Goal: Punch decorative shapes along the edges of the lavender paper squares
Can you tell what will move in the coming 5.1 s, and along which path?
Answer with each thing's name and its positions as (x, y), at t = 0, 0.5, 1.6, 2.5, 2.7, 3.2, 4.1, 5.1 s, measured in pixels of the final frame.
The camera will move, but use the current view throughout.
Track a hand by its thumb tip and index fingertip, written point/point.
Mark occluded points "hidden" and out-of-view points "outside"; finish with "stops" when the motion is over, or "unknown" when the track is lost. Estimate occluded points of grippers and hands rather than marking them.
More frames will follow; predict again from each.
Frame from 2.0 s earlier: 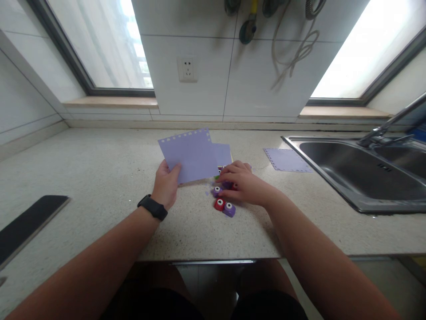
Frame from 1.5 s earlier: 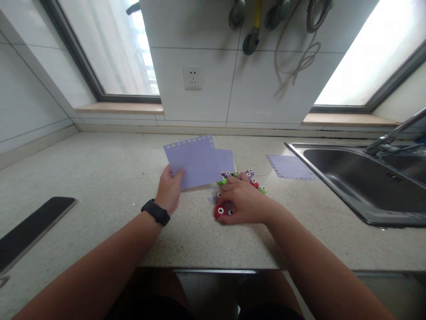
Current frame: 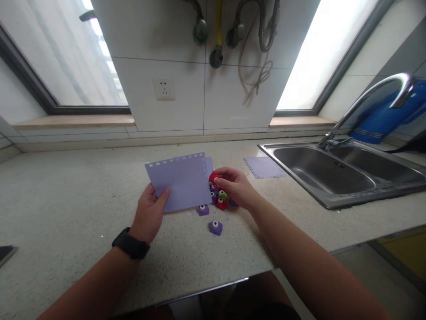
lavender paper square with punched edges: (180, 182) (180, 184) (183, 184) (182, 184) (182, 185) (183, 185) (183, 185) (177, 195)
red craft punch: (215, 178) (214, 179) (212, 185) (214, 189) (215, 190) (216, 191) (216, 191) (219, 203)
left hand: (171, 187)/(168, 179) (172, 189)/(169, 180) (176, 191)/(171, 180) (179, 196)/(175, 185) (179, 196)/(176, 186) (180, 197)/(177, 185) (180, 198)/(175, 186) (181, 200)/(179, 195)
right hand: (214, 181)/(214, 175) (213, 183)/(213, 176) (209, 193)/(210, 182) (212, 199)/(209, 185) (212, 200)/(212, 187) (213, 201)/(215, 191) (213, 201)/(217, 191) (216, 211)/(221, 203)

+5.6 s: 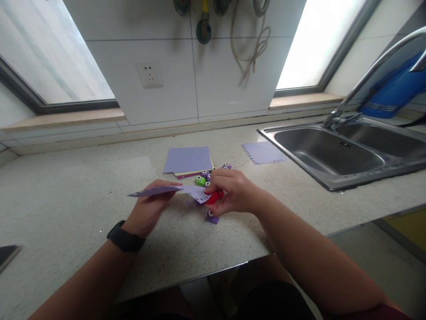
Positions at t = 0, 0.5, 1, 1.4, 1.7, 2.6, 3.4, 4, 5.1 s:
lavender paper square with punched edges: (170, 188) (170, 188) (170, 188) (168, 185) (168, 182) (168, 172) (168, 172) (162, 169) (158, 169)
red craft punch: (214, 196) (210, 199) (209, 201) (209, 192) (213, 180) (208, 185) (201, 201) (191, 193) (185, 193)
right hand: (210, 202)/(212, 198) (207, 203)/(211, 199) (206, 202)/(212, 201) (209, 198)/(213, 192) (213, 188)/(213, 179) (212, 189)/(211, 185) (207, 204)/(201, 201) (195, 192)/(198, 188) (194, 205)/(189, 198)

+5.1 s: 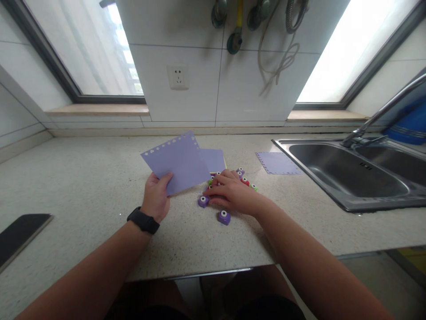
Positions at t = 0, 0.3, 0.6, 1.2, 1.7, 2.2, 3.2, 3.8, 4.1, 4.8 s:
lavender paper square with punched edges: (178, 164) (180, 166) (181, 166) (180, 166) (186, 169) (188, 170) (192, 171) stops
purple craft punch: (203, 201) (204, 203) (206, 203) (219, 188) (234, 162) (237, 162) (233, 161) (231, 166) (229, 167) (226, 171)
left hand: (174, 172)/(170, 166) (175, 172)/(171, 166) (176, 173)/(172, 166) (175, 172)/(171, 166) (178, 174)/(174, 166) (180, 176)/(177, 168) (186, 179)/(181, 171) stops
right hand: (209, 203)/(203, 196) (207, 207)/(202, 199) (209, 208)/(205, 200) (222, 192)/(222, 187) (234, 163)/(241, 159) (242, 156)/(244, 158) (235, 162)/(234, 161) (232, 165)/(231, 165) (230, 167)/(230, 167) (227, 169)/(228, 169)

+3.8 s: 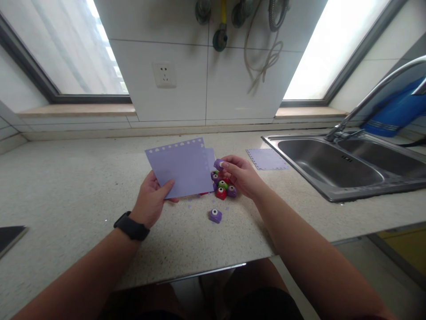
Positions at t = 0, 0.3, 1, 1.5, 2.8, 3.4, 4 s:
purple craft punch: (219, 164) (217, 165) (215, 169) (214, 168) (212, 175) stops
right hand: (221, 163)/(221, 163) (219, 165)/(220, 165) (216, 167)/(217, 167) (216, 166)/(217, 168) (211, 178)/(211, 172) stops

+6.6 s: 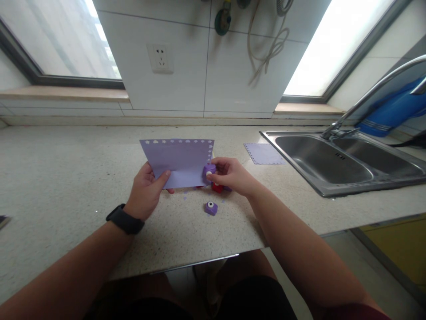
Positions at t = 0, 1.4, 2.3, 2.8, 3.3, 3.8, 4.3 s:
lavender paper square with punched edges: (178, 164) (175, 171) (168, 165) (174, 156) (172, 155) (168, 154) (168, 154)
purple craft punch: (209, 172) (215, 180) (211, 183) (216, 166) (213, 175) (207, 193) (202, 189)
left hand: (172, 172)/(167, 163) (176, 176)/(170, 168) (173, 171)/(170, 166) (169, 169)/(165, 162) (166, 167)/(162, 161) stops
right hand: (206, 177)/(205, 169) (213, 188)/(214, 180) (213, 188)/(214, 183) (214, 174)/(213, 163) (212, 176)/(209, 173) (205, 196)/(205, 194) (203, 191)/(201, 190)

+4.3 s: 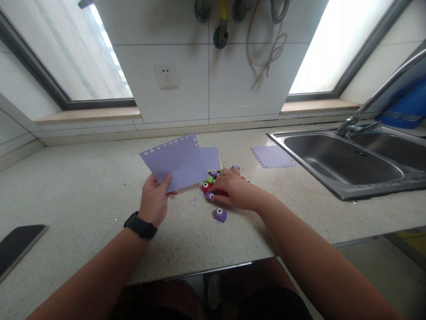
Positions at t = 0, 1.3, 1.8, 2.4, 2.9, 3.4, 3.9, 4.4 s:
lavender paper square with punched edges: (176, 164) (179, 167) (180, 167) (181, 168) (183, 172) (178, 172) (179, 170) (174, 168)
purple craft punch: (220, 214) (220, 214) (220, 214) (220, 214) (220, 215) (237, 173) (228, 140) (219, 162)
left hand: (173, 174)/(169, 171) (174, 178)/(171, 172) (174, 179)/(171, 172) (175, 179)/(172, 173) (175, 181)/(172, 174) (172, 183)/(170, 176) stops

